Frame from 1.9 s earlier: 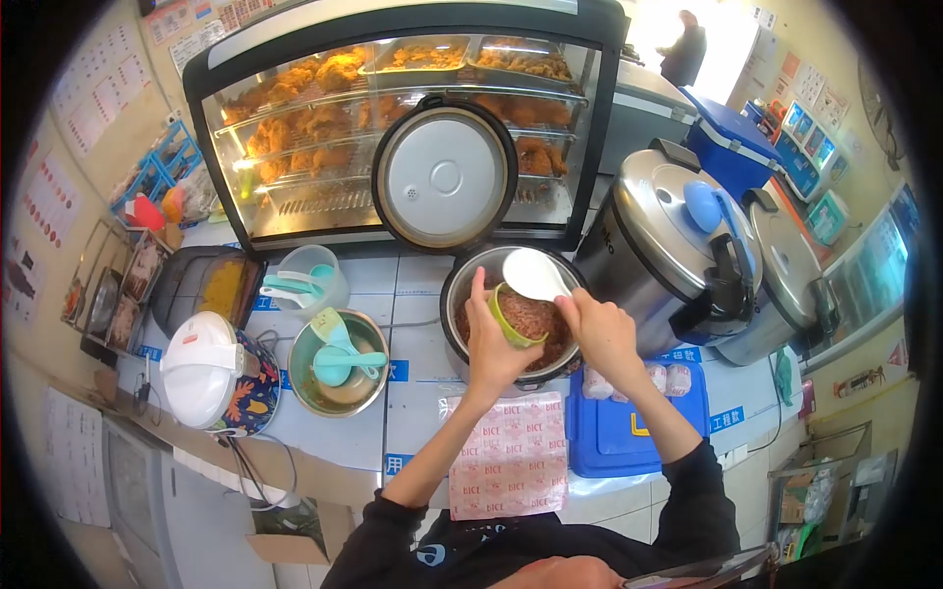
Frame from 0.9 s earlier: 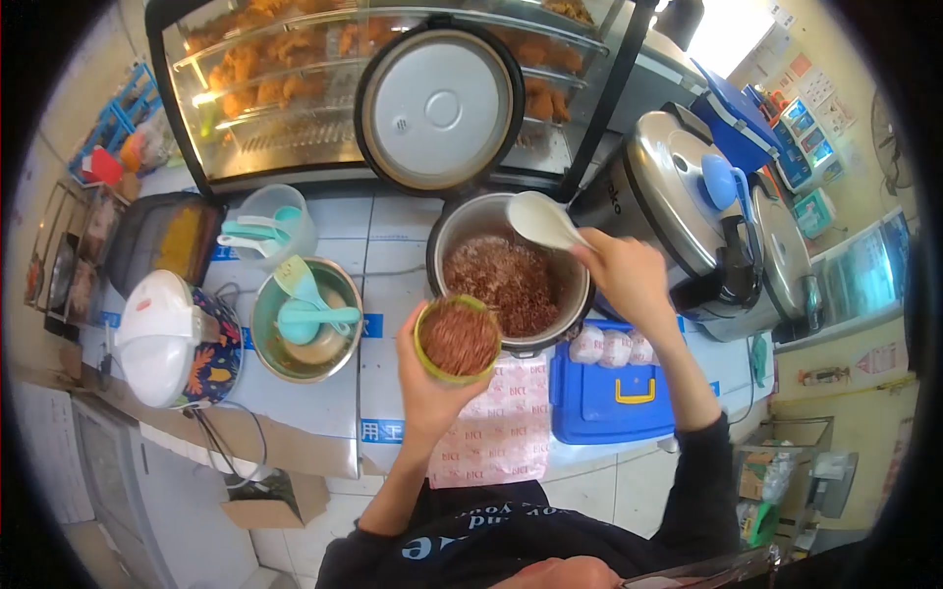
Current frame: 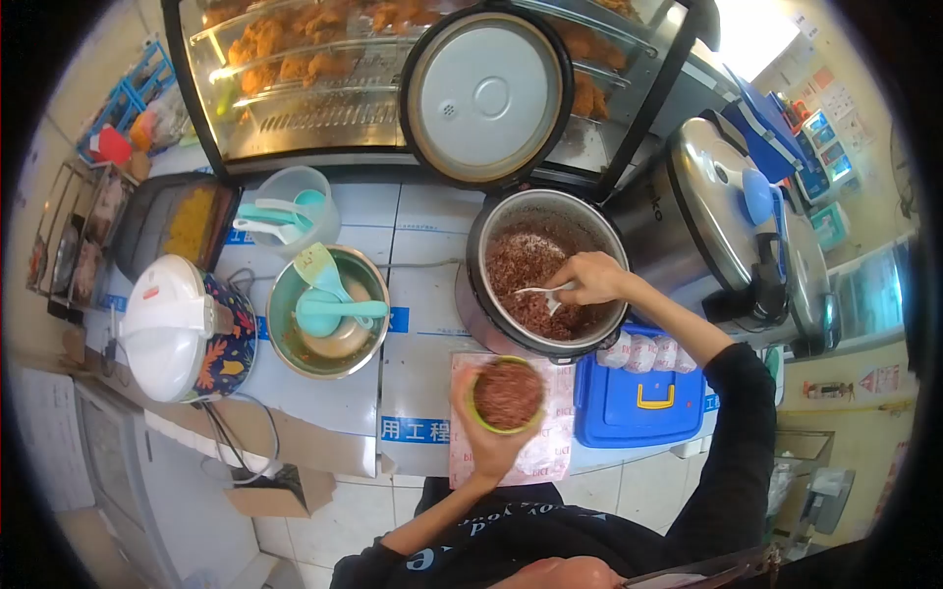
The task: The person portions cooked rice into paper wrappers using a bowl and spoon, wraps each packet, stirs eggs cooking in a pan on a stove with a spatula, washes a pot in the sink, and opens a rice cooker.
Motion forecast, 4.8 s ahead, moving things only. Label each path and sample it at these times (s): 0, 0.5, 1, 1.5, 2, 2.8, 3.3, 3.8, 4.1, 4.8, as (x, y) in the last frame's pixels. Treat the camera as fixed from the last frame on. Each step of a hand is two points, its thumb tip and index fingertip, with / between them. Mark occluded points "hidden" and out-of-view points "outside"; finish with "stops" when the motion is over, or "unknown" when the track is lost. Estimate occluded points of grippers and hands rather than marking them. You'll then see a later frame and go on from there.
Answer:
small green bowl: (505, 396) (552, 250) (551, 254) (557, 256) (547, 252) (521, 278) (554, 450) (510, 425) (414, 414) (389, 372)
white rice paddle: (548, 293) (555, 235) (562, 245) (560, 254) (568, 257) (549, 257) (539, 290) stops
left hand: (546, 414)/(485, 366) (592, 281)/(521, 194) (590, 295)/(528, 196) (583, 301)/(567, 206) (583, 300)/(547, 195) (567, 322)/(493, 222) (548, 490)/(503, 435) (476, 460)/(445, 432) (476, 493)/(483, 480) (507, 489)/(508, 476)
right hand: (563, 298)/(550, 290) (607, 298)/(609, 255) (642, 313)/(636, 273) (622, 296)/(601, 299) (618, 308)/(619, 316) (618, 285)/(604, 298) (586, 426)/(555, 416) (503, 447)/(500, 419) (408, 444)/(422, 422) (541, 481)/(545, 474)

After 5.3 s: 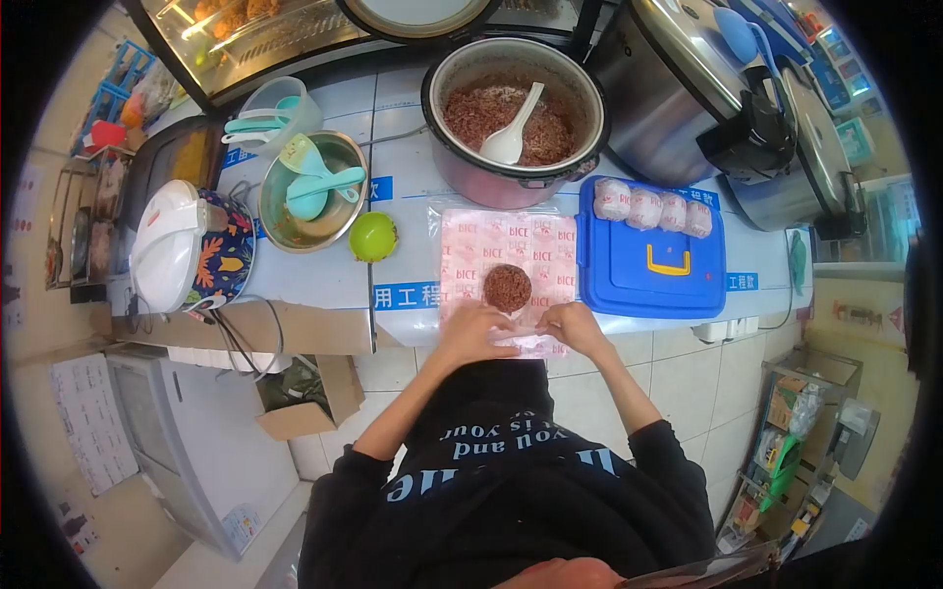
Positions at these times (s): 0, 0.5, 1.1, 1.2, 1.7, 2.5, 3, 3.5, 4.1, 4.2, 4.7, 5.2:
pink printed rice wrapper: (508, 281) (508, 283) (510, 263) (508, 262) (506, 262) (510, 286) (508, 279) (507, 289) (633, 280) (652, 271) (715, 233) (708, 202)
left hand: (513, 346)/(509, 330) (477, 327)/(477, 314) (476, 295)/(477, 288) (481, 294)/(478, 286) (501, 289)/(480, 283) (474, 303)/(478, 291) (493, 254)/(502, 233) (489, 284)/(494, 268) (633, 295)/(632, 271) (650, 278)/(648, 262) (687, 277)/(687, 249) (466, 233)/(455, 226)
right hand: (547, 332)/(544, 326) (546, 345)/(553, 331) (547, 251)/(552, 246) (544, 249)/(550, 248) (554, 247)/(557, 242) (546, 314)/(541, 304) (528, 270)/(531, 250) (526, 294)/(532, 276) (650, 268)/(641, 261) (673, 273)/(681, 256) (725, 229)/(736, 227) (599, 120)/(589, 102)

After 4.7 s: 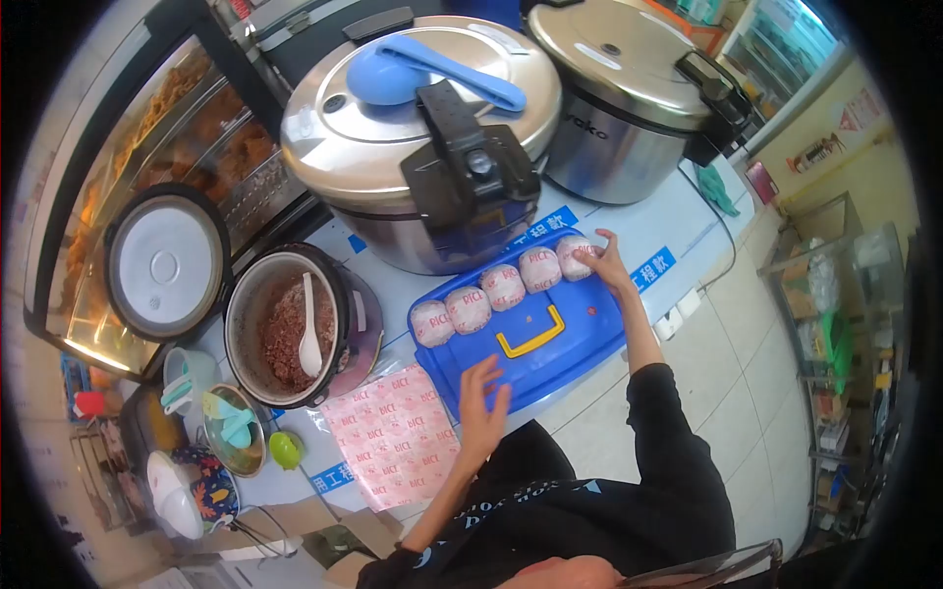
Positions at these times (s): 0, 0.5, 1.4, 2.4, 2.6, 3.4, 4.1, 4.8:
white rice paddle: (309, 333) (309, 333) (251, 331) (261, 318) (302, 352) (254, 355) (281, 324) (298, 352)
pink printed rice wrapper: (576, 258) (540, 267) stops
left hand: (505, 385)/(491, 356) (313, 443)/(307, 439) (323, 404)/(307, 412) (321, 402)/(301, 413) (323, 401)/(301, 413) (322, 401)/(293, 413) (321, 402)/(296, 414) (319, 412)/(267, 433)
right hand: (577, 252)/(596, 232) (283, 363)/(265, 359) (270, 331)/(258, 330) (274, 317)/(281, 310) (304, 350)/(313, 345) (267, 345)/(269, 342) (282, 306)/(285, 305) (299, 346)/(299, 345)

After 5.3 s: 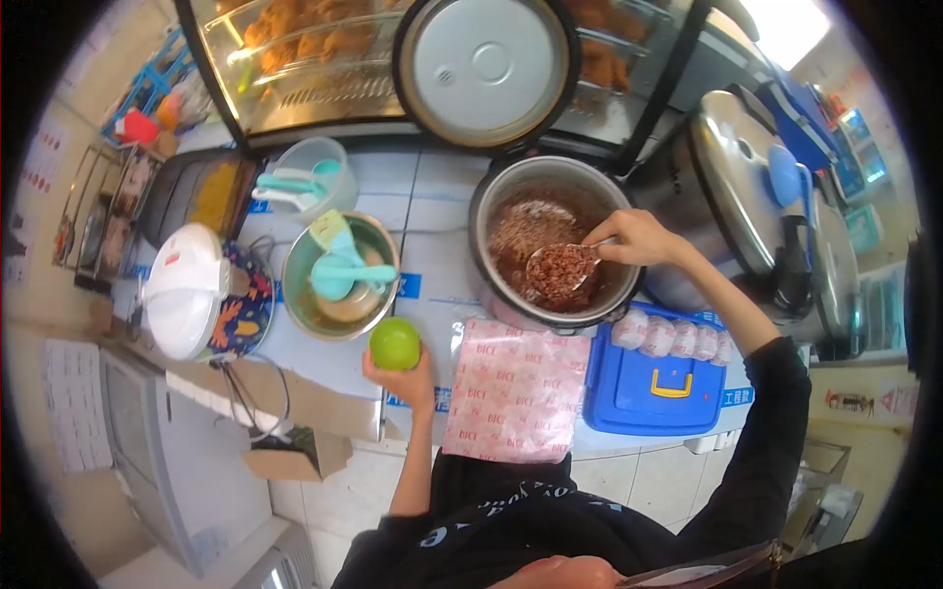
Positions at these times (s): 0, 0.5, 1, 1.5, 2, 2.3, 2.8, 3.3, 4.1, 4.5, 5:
small green bowl: (395, 345) (596, 245) (488, 268) (510, 380) (522, 359) (525, 357) (520, 357) (544, 243) (596, 234) (584, 238) (551, 235)
white rice paddle: (569, 264) (605, 205) (607, 204) (524, 237) (563, 268) (557, 274) (569, 275) (599, 193) (613, 244) (600, 231) (611, 217)
left hand: (425, 348)/(369, 349) (621, 275)/(548, 174) (535, 300)/(411, 238) (540, 409)/(483, 351) (553, 382)/(497, 333) (560, 377)/(497, 338) (554, 372)/(484, 341) (573, 274)/(489, 180) (613, 271)/(557, 160) (601, 273)/(529, 159) (584, 272)/(490, 169)
right hand: (603, 254)/(589, 245) (659, 191)/(662, 176) (648, 216)/(642, 210) (561, 245)/(549, 246) (587, 251)/(591, 243) (579, 267)/(578, 263) (576, 278)/(564, 276) (650, 203)/(628, 186) (636, 280)/(641, 288) (629, 257)/(637, 270) (635, 248)/(647, 260)

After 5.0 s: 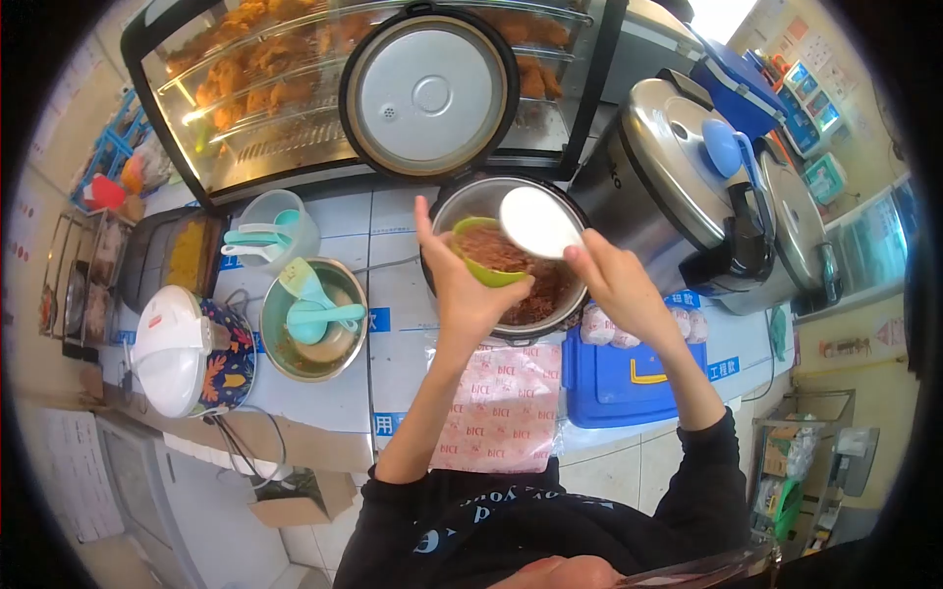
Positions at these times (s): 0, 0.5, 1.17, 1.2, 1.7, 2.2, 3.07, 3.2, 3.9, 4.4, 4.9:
small green bowl: (491, 253) (456, 368) (461, 369) (453, 369) (502, 262) (515, 246) (498, 253) (500, 253) (430, 356) (468, 385) (462, 370)
white rice paddle: (544, 225) (535, 234) (529, 290) (529, 290) (532, 219) (518, 238) (514, 242) (533, 212) (469, 245) (514, 284) (544, 303)
left hand: (527, 281)/(425, 202) (492, 390)/(398, 359) (497, 384)/(411, 358) (490, 385)/(402, 360) (524, 283)/(482, 193) (554, 264)/(472, 186) (534, 285)/(458, 208) (527, 290)/(446, 199) (474, 381)/(352, 328) (499, 408)/(413, 370) (495, 396)/(408, 358)
right hand: (570, 250)/(587, 259) (542, 224)/(551, 224) (533, 283)/(532, 277) (535, 283)/(533, 277) (574, 252)/(577, 247) (574, 312)/(571, 269) (554, 282)/(548, 296) (567, 251)/(559, 272) (507, 243)/(489, 232) (531, 260)/(510, 266) (553, 266)/(558, 268)

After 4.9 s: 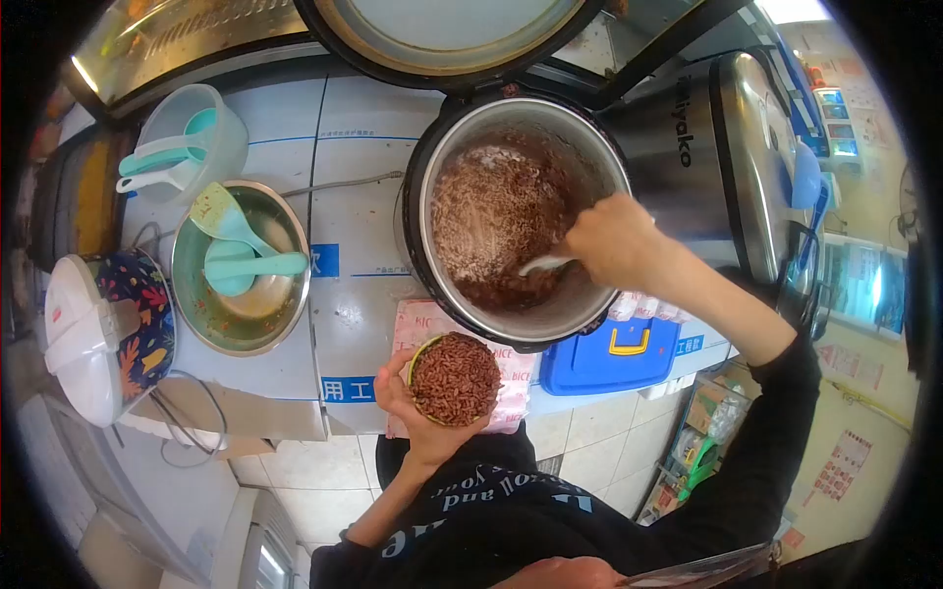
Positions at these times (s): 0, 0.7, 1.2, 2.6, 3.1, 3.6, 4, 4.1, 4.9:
small green bowl: (452, 380) (457, 323) (515, 224) (560, 239) (538, 377) (459, 377) (437, 407) (354, 408) (324, 340)
white rice paddle: (545, 265) (522, 221) (542, 213) (538, 184) (576, 200) (530, 226) stops
left hand: (490, 407)/(379, 367) (506, 364)/(355, 264) (568, 299)/(483, 102) (584, 310)/(571, 152) (575, 452)/(435, 374) (416, 409)/(407, 373) (403, 426)/(394, 400) (403, 433)/(392, 409) (451, 448)/(456, 433)
right hand: (590, 249)/(595, 252) (661, 292)/(638, 261) (668, 280)/(658, 269) (655, 301)/(628, 293) (606, 350)/(626, 291) (442, 386)/(453, 364) (418, 427)/(420, 394) (342, 429)/(341, 397) (497, 446)/(504, 441)

